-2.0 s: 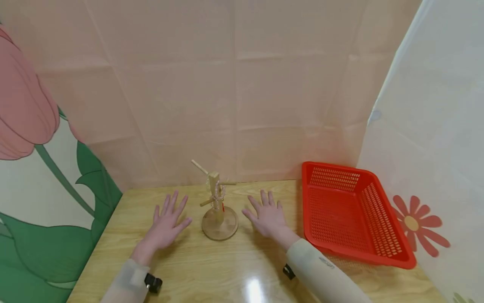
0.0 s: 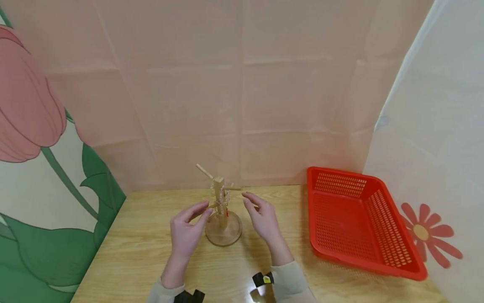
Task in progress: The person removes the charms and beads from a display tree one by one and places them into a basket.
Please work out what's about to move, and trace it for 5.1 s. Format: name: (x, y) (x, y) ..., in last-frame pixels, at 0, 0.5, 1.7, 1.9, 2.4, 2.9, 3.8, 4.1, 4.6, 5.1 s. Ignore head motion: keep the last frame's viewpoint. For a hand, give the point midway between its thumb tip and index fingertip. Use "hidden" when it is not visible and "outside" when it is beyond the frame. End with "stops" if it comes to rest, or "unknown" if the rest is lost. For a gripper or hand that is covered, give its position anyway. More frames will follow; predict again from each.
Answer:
left hand: (218, 208) (219, 209) (226, 213) (227, 213) stops
right hand: (253, 197) (253, 197) (245, 198) (241, 199) (237, 197) (235, 197) (235, 195) (236, 194) (237, 194) (239, 192)

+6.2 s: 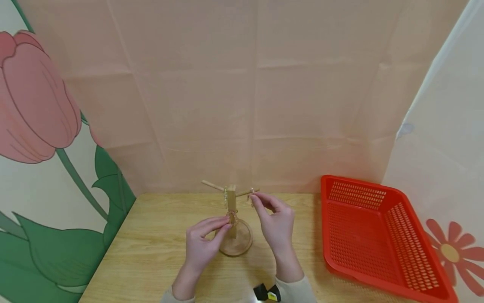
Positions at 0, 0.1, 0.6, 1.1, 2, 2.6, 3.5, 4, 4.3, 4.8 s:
pink bead bracelet with charm: (251, 196) (252, 196) (255, 195) (259, 195) (263, 196) (262, 196) (304, 205) (328, 211) (343, 213) (355, 217)
right hand: (262, 196) (263, 196) (266, 195) (268, 194) (272, 193) (274, 194) (317, 202) (342, 204) (357, 205) (368, 209)

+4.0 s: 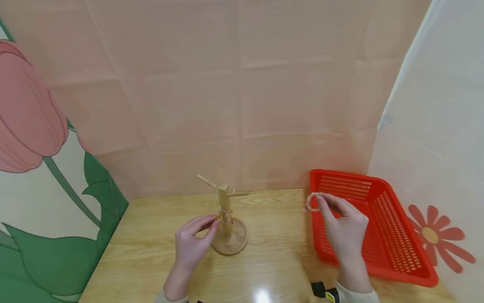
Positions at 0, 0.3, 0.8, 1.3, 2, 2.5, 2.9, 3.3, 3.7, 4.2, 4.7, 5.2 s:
pink bead bracelet with charm: (314, 202) (327, 203) (340, 207) (342, 220) (342, 237) (338, 237) stops
left hand: (225, 221) (224, 220) (219, 218) (218, 218) (218, 217) (212, 215) (210, 212) stops
right hand: (329, 196) (343, 196) (354, 199) (352, 216) (355, 229) (364, 216) (358, 208) (358, 202) (344, 201) (328, 202) (309, 206) (283, 211)

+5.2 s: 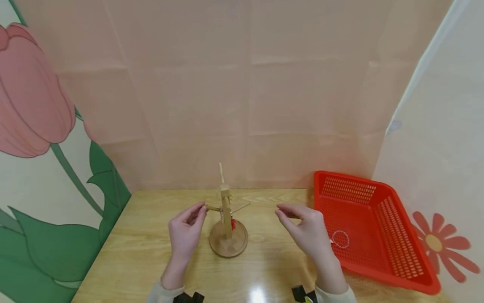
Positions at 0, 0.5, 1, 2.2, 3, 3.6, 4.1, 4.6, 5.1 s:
right hand: (286, 210) (260, 210) (250, 214) (241, 220) (239, 219) (239, 219) (240, 219) (241, 219) (246, 217)

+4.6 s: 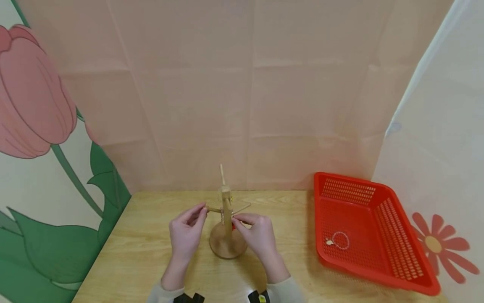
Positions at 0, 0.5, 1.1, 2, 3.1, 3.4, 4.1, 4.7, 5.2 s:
red charm on gold ring: (233, 221) (237, 219) (246, 213) (251, 210) (268, 212) (275, 210) (289, 210) (303, 211) (323, 215)
right hand: (241, 220) (246, 218) (256, 211) (263, 207) (282, 206) (289, 206) (303, 207) (319, 206) (339, 213)

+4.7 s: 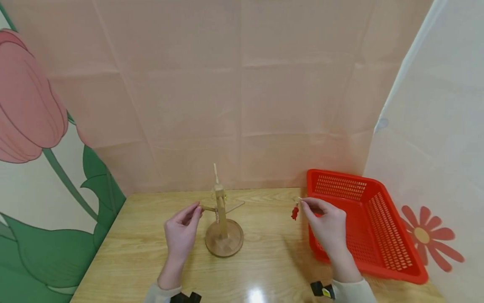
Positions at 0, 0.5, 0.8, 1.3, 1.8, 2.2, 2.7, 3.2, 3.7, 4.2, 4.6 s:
red charm on gold ring: (296, 208) (315, 211) (324, 215) (341, 225) (349, 226) (353, 230) (352, 233) (353, 234) stops
right hand: (311, 202) (331, 208) (341, 212) (356, 221) (366, 223) (370, 226) (369, 229) (370, 231) (374, 228) (372, 222) (357, 214)

